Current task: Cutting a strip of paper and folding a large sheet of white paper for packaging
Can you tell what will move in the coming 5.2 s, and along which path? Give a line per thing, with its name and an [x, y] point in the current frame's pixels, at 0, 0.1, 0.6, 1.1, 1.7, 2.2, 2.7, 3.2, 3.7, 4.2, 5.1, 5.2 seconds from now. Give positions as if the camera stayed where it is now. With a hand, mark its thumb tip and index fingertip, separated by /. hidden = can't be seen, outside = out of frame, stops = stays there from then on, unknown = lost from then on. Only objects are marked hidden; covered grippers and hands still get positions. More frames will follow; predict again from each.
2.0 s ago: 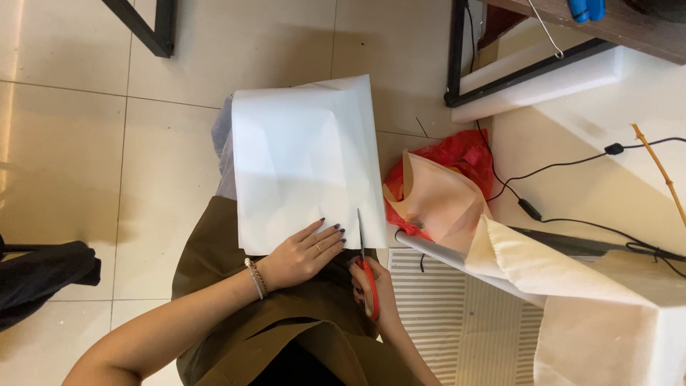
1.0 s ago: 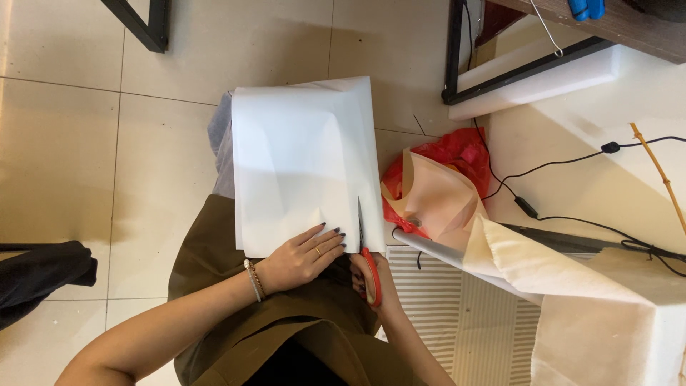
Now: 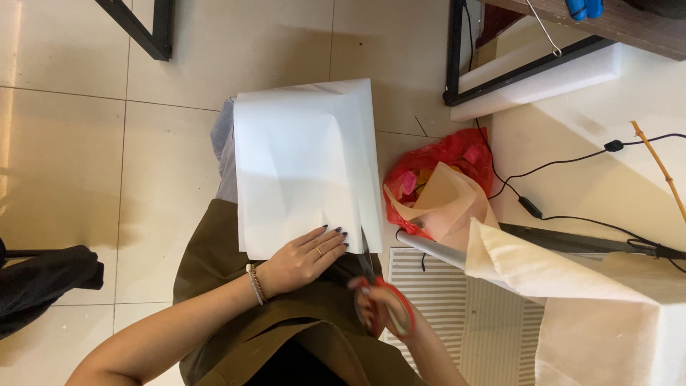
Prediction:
red-handled scissors: [376, 284] [385, 300] [392, 282] [371, 266] [364, 246] [362, 232] [361, 229] [361, 228] [360, 226] [362, 237] [361, 231] [361, 229]
left hand: [333, 261]/[343, 244] [334, 259]/[344, 243] [332, 269]/[348, 252] [341, 260]/[349, 258] [343, 260]/[347, 255] [343, 262]/[348, 257] [343, 263]/[347, 260] stops
right hand: [370, 289]/[352, 286] [384, 305]/[361, 302] [393, 277]/[370, 287] [372, 256]/[353, 266] [365, 244]/[349, 243] [354, 228]/[346, 235] [351, 224]/[349, 234] [349, 224]/[348, 233] [349, 221]/[349, 231] [351, 234]/[350, 246] [349, 224]/[351, 239] [348, 221]/[351, 236]

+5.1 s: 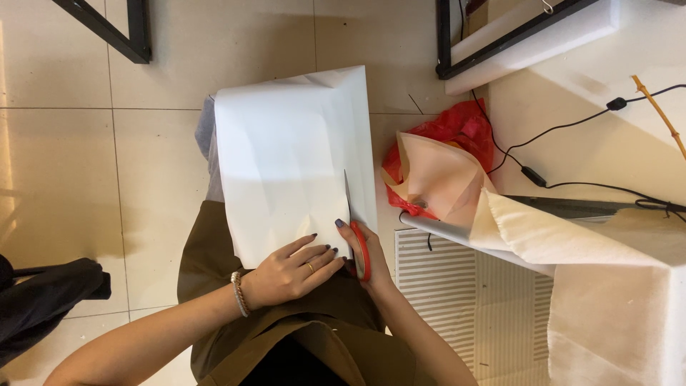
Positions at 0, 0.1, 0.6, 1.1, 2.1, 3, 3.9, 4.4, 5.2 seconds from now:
red-handled scissors: [354, 225] [353, 223] [353, 221] [351, 221] [346, 217] [345, 210] [341, 200] [341, 199] [336, 187]
large white paper sheet: [295, 166] [295, 166] [294, 165] [292, 166] [288, 166] [282, 165] [276, 163] stops
right hand: [340, 219]/[344, 233] [339, 216]/[343, 231] [339, 218]/[343, 231] [338, 218]/[343, 233] [334, 213]/[340, 230] [331, 207]/[339, 223] [325, 197]/[334, 213] [325, 195]/[333, 213] [323, 186]/[330, 200]

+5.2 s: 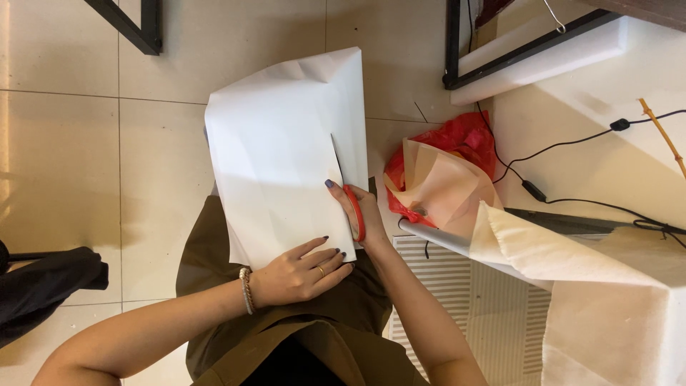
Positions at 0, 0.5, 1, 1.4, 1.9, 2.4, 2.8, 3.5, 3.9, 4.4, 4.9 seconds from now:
red-handled scissors: [345, 188] [343, 176] [342, 166] [342, 166] [340, 157] [338, 154] [340, 148] [351, 179] [361, 208] [387, 182] [410, 156]
large white paper sheet: [288, 159] [285, 157] [286, 157] [287, 157] [287, 158] [287, 159] [288, 159] [296, 167] [302, 169] [291, 149] [302, 176]
left hand: [343, 270]/[345, 266] [343, 267]/[346, 265] [343, 267]/[349, 266] [344, 269]/[348, 265] [344, 266]/[350, 265] [342, 263]/[350, 265] [351, 258]/[361, 254] [225, 70]/[214, 83] [248, 75]/[225, 61] [205, 86]/[191, 65] [238, 223]/[219, 195]
right hand: [332, 185]/[338, 200] [327, 174]/[333, 188] [327, 163]/[331, 178] [326, 163]/[332, 179] [324, 153]/[330, 170] [320, 150]/[327, 169] [319, 165]/[329, 161] [333, 200]/[342, 188] [341, 229]/[351, 211] [369, 206]/[375, 184] [409, 181]/[398, 166]

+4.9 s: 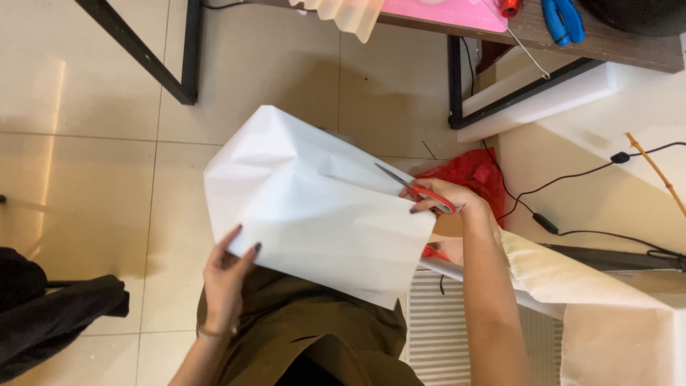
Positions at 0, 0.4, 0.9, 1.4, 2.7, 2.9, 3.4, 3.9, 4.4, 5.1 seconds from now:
red-handled scissors: [416, 189] [433, 195] [418, 186] [399, 193] [372, 193] [369, 196] [361, 200] [355, 201] stops
large white paper sheet: [316, 209] [310, 214] [316, 210] [324, 209] [327, 222] [328, 223] [329, 230] stops
left hand: [258, 253]/[241, 228] [277, 295]/[277, 267] [404, 288]/[439, 274] [417, 291]/[439, 277] [419, 329]/[446, 329] [417, 335]/[444, 336] [404, 340]/[441, 365] [412, 340]/[446, 367] stops
right hand: [416, 212]/[405, 198] [435, 217]/[424, 207] [423, 207]/[408, 200] [405, 205]/[406, 203] [372, 202]/[386, 202] [370, 208]/[372, 210] [357, 213]/[372, 213] [350, 214]/[367, 216] [349, 215]/[361, 219] [346, 218]/[356, 219]

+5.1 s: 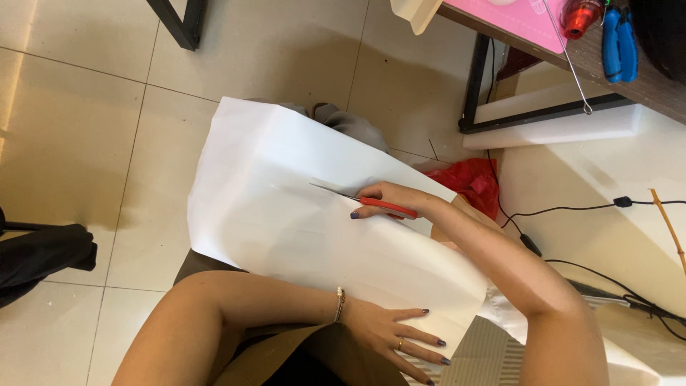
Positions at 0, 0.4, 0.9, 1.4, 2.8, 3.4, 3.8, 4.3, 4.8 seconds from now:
red-handled scissors: [363, 200] [363, 201] [364, 202] [362, 201] [352, 198] [469, 168] [550, 44] [554, 4] outside
large white paper sheet: [325, 223] [324, 222] [325, 223] [325, 223] [325, 225] [321, 197] [329, 199] [315, 200] [335, 199]
left hand: [393, 342]/[422, 378] [395, 346]/[422, 378] [394, 343]/[423, 379] [392, 343]/[422, 377] [390, 347]/[420, 380] [395, 324]/[427, 330] [399, 216]/[407, 191] [385, 221]/[380, 208] [405, 206]/[410, 200]
right hand: [354, 216]/[362, 217] [354, 216]/[362, 217] [355, 218]/[363, 216] [357, 219]/[360, 212] [342, 215]/[355, 212] [445, 183]/[429, 169] [509, 77]/[521, 34] [515, 34]/[535, 14] [516, 16]/[536, 5]

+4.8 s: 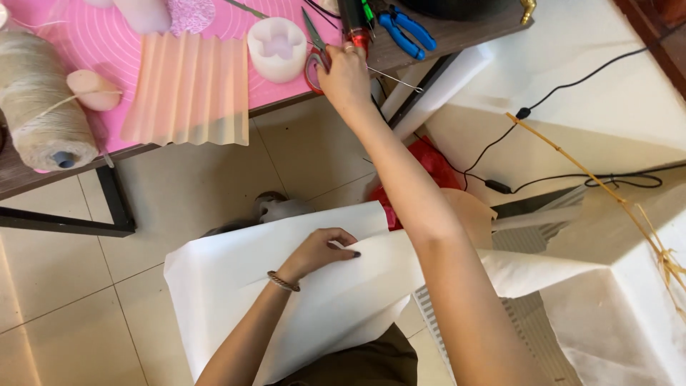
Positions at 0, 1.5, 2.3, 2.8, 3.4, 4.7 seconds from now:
red-handled scissors: [318, 56] [388, 123] stops
large white paper sheet: [293, 295] [301, 314] stops
left hand: [351, 257]/[354, 248] [383, 251]/[391, 248] [366, 254]/[364, 255] [378, 261]/[376, 261] [376, 282]/[389, 258] [376, 264]/[381, 253]
right hand: [323, 67]/[330, 50] [401, 321]/[401, 307] [393, 322]/[387, 307] [371, 277]/[362, 260] [371, 284]/[374, 256] [382, 289]/[382, 284]

